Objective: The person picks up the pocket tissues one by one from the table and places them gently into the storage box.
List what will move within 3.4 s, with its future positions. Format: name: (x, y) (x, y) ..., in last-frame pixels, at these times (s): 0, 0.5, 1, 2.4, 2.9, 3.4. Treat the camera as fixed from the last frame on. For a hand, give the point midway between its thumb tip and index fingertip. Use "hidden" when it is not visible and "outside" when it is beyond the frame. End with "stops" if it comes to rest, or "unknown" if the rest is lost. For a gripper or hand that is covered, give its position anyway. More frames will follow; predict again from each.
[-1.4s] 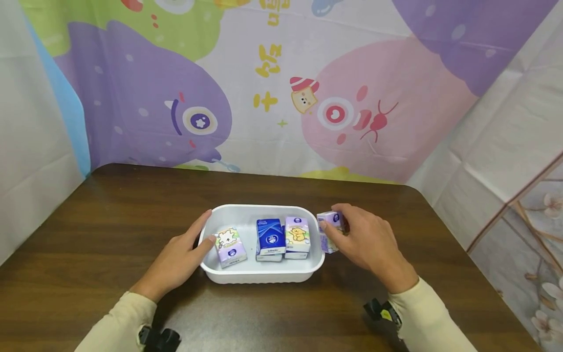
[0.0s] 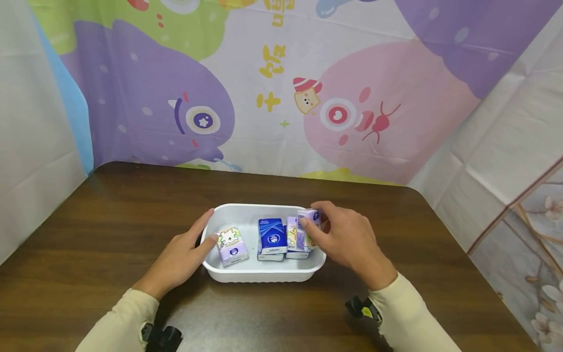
purple pocket tissue pack with orange cartoon: (308, 228) (287, 233) (262, 237) (249, 242) (246, 243) (253, 243)
right hand: (303, 214) (285, 218) (261, 222) (250, 224) (256, 220) (268, 222)

